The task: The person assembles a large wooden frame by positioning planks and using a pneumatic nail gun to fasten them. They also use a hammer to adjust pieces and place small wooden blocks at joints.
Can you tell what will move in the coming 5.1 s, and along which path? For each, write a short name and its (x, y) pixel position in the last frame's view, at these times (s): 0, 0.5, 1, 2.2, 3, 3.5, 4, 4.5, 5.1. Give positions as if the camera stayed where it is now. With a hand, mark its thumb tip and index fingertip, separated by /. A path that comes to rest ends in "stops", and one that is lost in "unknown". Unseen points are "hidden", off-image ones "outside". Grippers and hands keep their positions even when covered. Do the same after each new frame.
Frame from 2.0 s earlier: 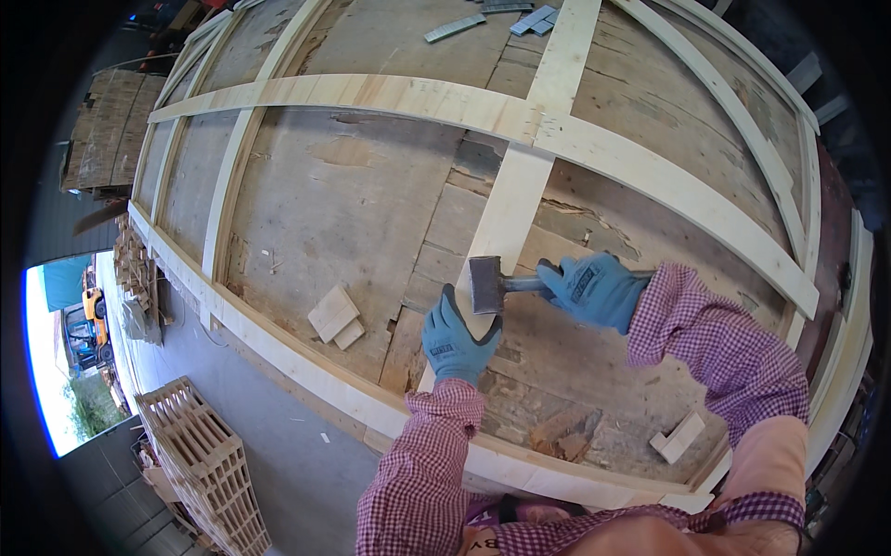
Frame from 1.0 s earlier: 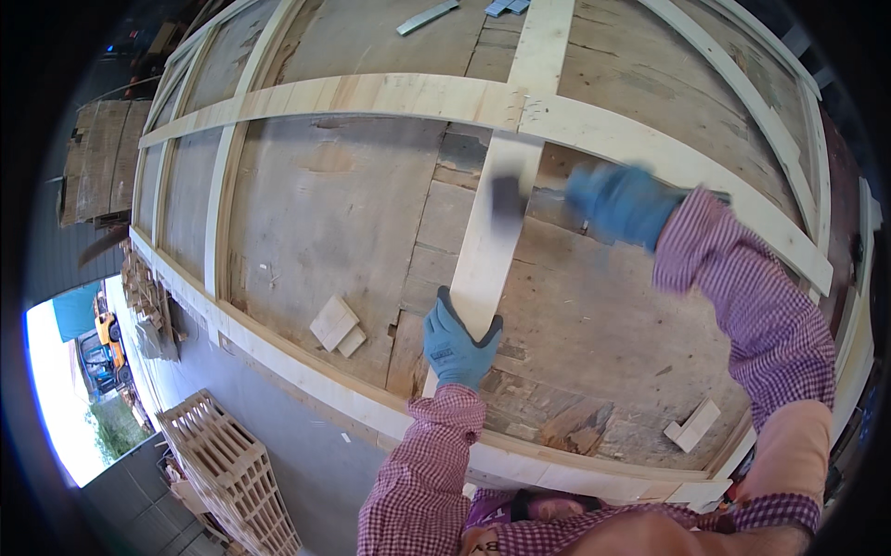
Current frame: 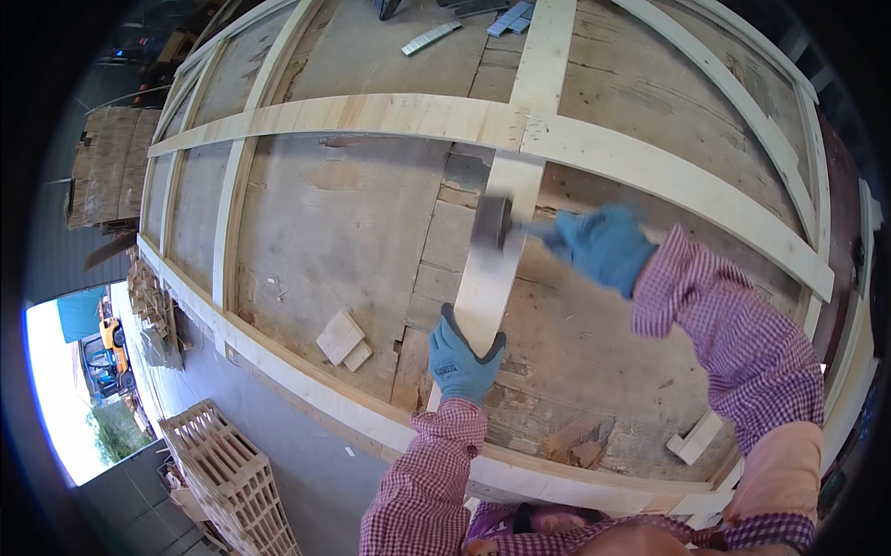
metal hammer: (529, 228) (552, 225) (554, 187) (520, 309) (542, 233) (589, 330) (636, 423) (704, 508) (793, 388)
left hand: (500, 337)/(444, 305) (500, 336)/(445, 305) (499, 335)/(444, 303) (499, 335)/(444, 303) (499, 337)/(443, 305) (498, 332)/(443, 303) (490, 331)/(440, 285) (566, 504)/(571, 477) (574, 484)/(551, 455)
right hand: (560, 243)/(577, 229) (582, 237)/(597, 222) (579, 216)/(597, 200) (556, 294)/(574, 279) (562, 236)/(585, 223) (599, 348)/(620, 342) (627, 438)/(626, 436) (695, 511)/(688, 509) (784, 393)/(790, 382)

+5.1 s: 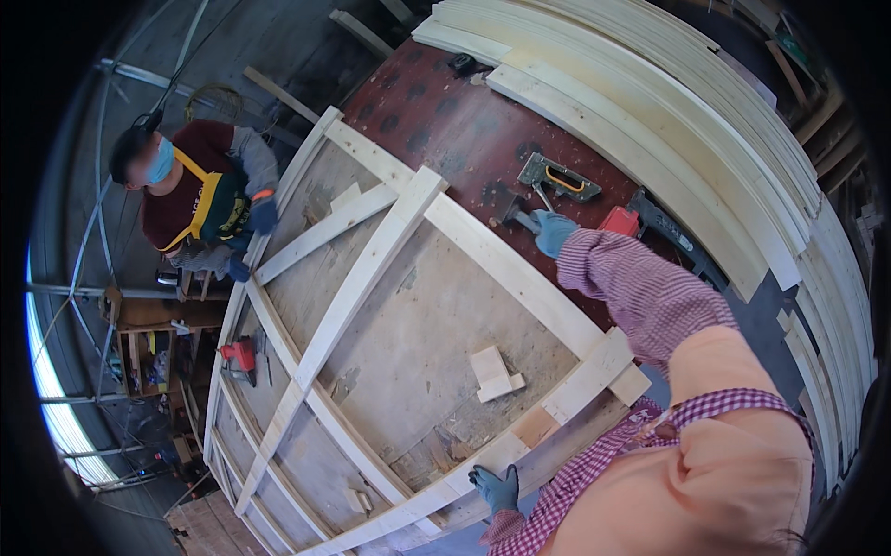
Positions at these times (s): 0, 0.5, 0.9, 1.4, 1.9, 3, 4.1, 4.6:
red pneumatic nail gun: (643, 229) (643, 229) (643, 229) (643, 229) (643, 229) (635, 239) (635, 194) (401, 164)
pale wooden plank: (647, 160) (647, 160) (641, 152) (632, 156) (333, 226) stops
left hand: (514, 468)/(473, 468) (517, 466)/(476, 471) (515, 458)/(475, 465) (522, 452)/(481, 454) (521, 463)/(490, 457) (475, 419)/(444, 419) unknown
right hand: (537, 235)/(535, 220) (726, 239)/(746, 221) (751, 265)/(748, 275) (742, 269)/(732, 267) (548, 355)/(537, 339) (658, 270)/(664, 227) (648, 206)/(648, 212) (410, 162)/(421, 167)

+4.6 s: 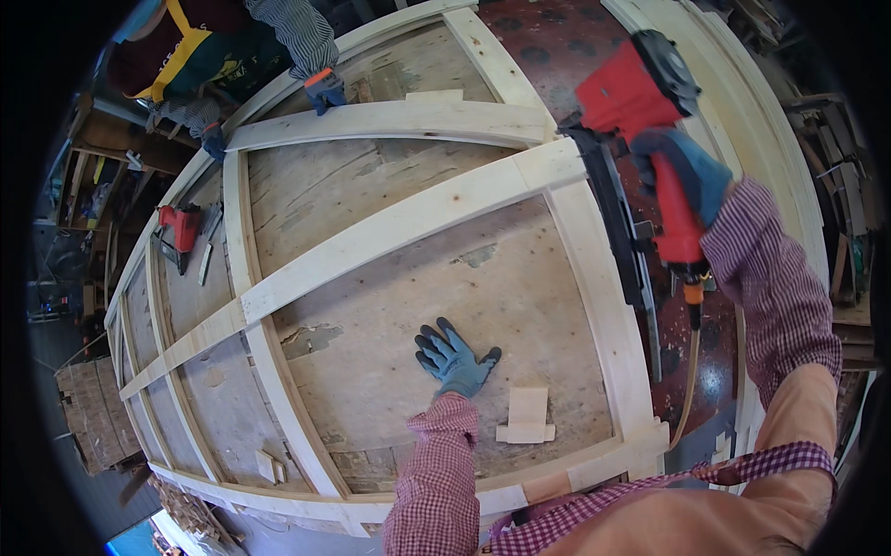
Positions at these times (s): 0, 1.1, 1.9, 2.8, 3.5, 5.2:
red pneumatic nail gun: (643, 139) (594, 111) (605, 128) (599, 128) (746, 340) hidden
right hand: (639, 141)/(642, 157) (577, 94)/(583, 108) (596, 117)/(600, 134) (583, 117)/(588, 134) (742, 354)/(741, 353) (510, 526)/(493, 517)

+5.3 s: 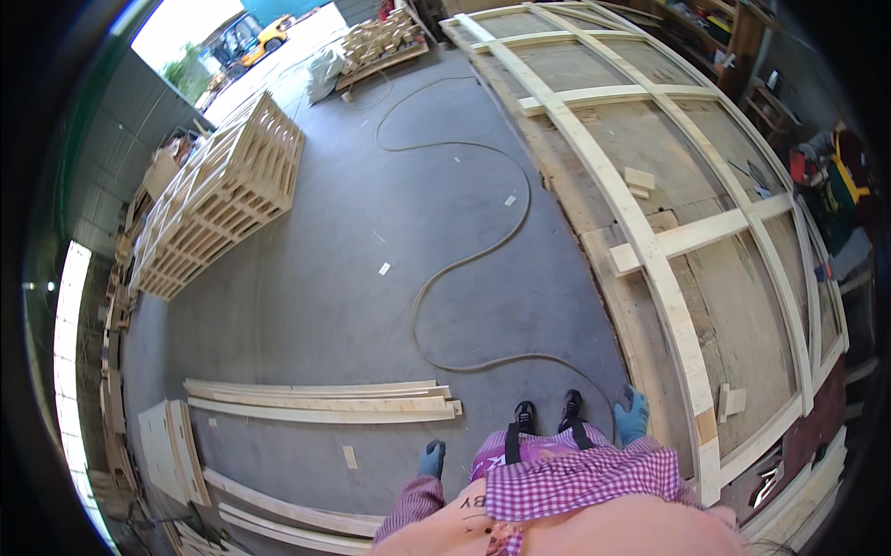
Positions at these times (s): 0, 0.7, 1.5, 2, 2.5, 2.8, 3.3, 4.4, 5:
left hand: (441, 443)/(445, 444) (439, 399)/(441, 405) (467, 465)/(464, 463) (542, 517)/(546, 515) (481, 528)/(476, 526) (489, 536)/(485, 537) (611, 461)/(620, 454) (594, 438)/(597, 418) (613, 372)/(607, 345)
right hand: (616, 406)/(628, 388) (595, 371)/(600, 362) (628, 358)/(626, 357) (561, 313)/(560, 315) (525, 374)/(524, 374) (483, 379)/(483, 378) (383, 405)/(384, 404) outside (668, 546)/(683, 548)

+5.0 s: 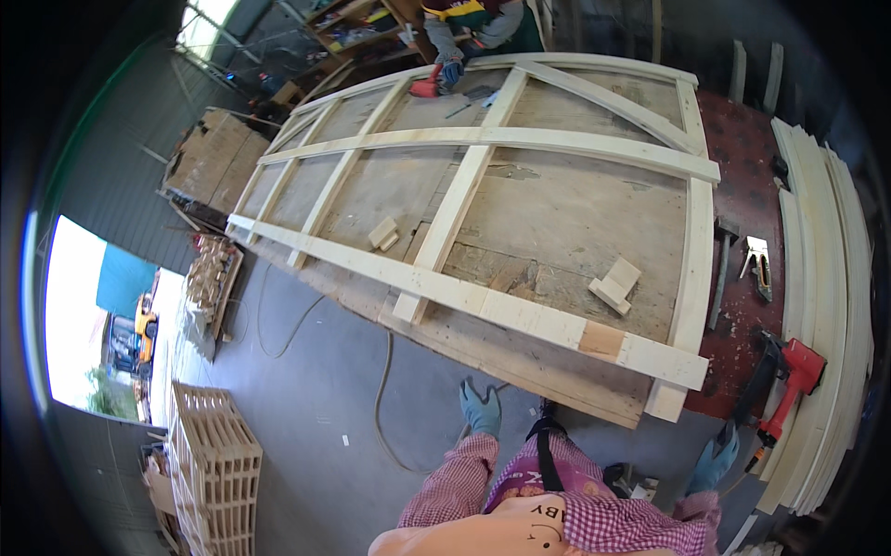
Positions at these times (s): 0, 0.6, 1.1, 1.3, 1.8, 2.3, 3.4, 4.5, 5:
red pneumatic nail gun: (787, 382) (787, 382) (787, 382) (787, 382) (786, 405) (795, 393) hidden hidden hidden
left hand: (491, 389)/(465, 379) (509, 300)/(494, 289) (505, 300)/(492, 294) (509, 299)/(498, 291) (535, 314)/(516, 295) (561, 326)/(532, 295) (497, 501)/(480, 504) outside outside
right hand: (714, 442)/(733, 426) (683, 352)/(707, 346) (680, 352)/(704, 345) (683, 349)/(708, 343) (776, 426)/(785, 427) (792, 401)/(792, 404) (762, 278)/(767, 266) (415, 529)/(413, 526) outside

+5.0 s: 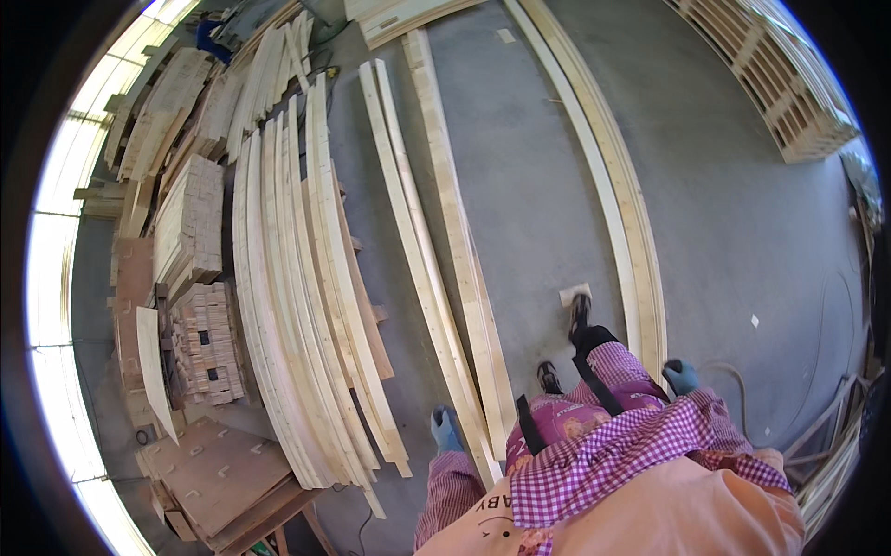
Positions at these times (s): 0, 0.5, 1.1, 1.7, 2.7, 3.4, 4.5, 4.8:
thin rectangular wood piece: (505, 35) (505, 35) (505, 35) (505, 35) (486, 20) outside (476, 98) (545, 138)
left hand: (446, 410)/(443, 406) (461, 274)/(457, 271) (405, 106)/(404, 109) (464, 14)/(458, 13) (468, 27)/(474, 36) outside (495, 77)/(498, 78) (564, 117)/(564, 117)
right hand: (663, 371)/(665, 368) (648, 212)/(653, 206) (599, 91)/(614, 89) (527, 36)/(539, 36) (500, 21)/(496, 18) outside (457, 119)/(460, 127) (505, 175)/(506, 189)

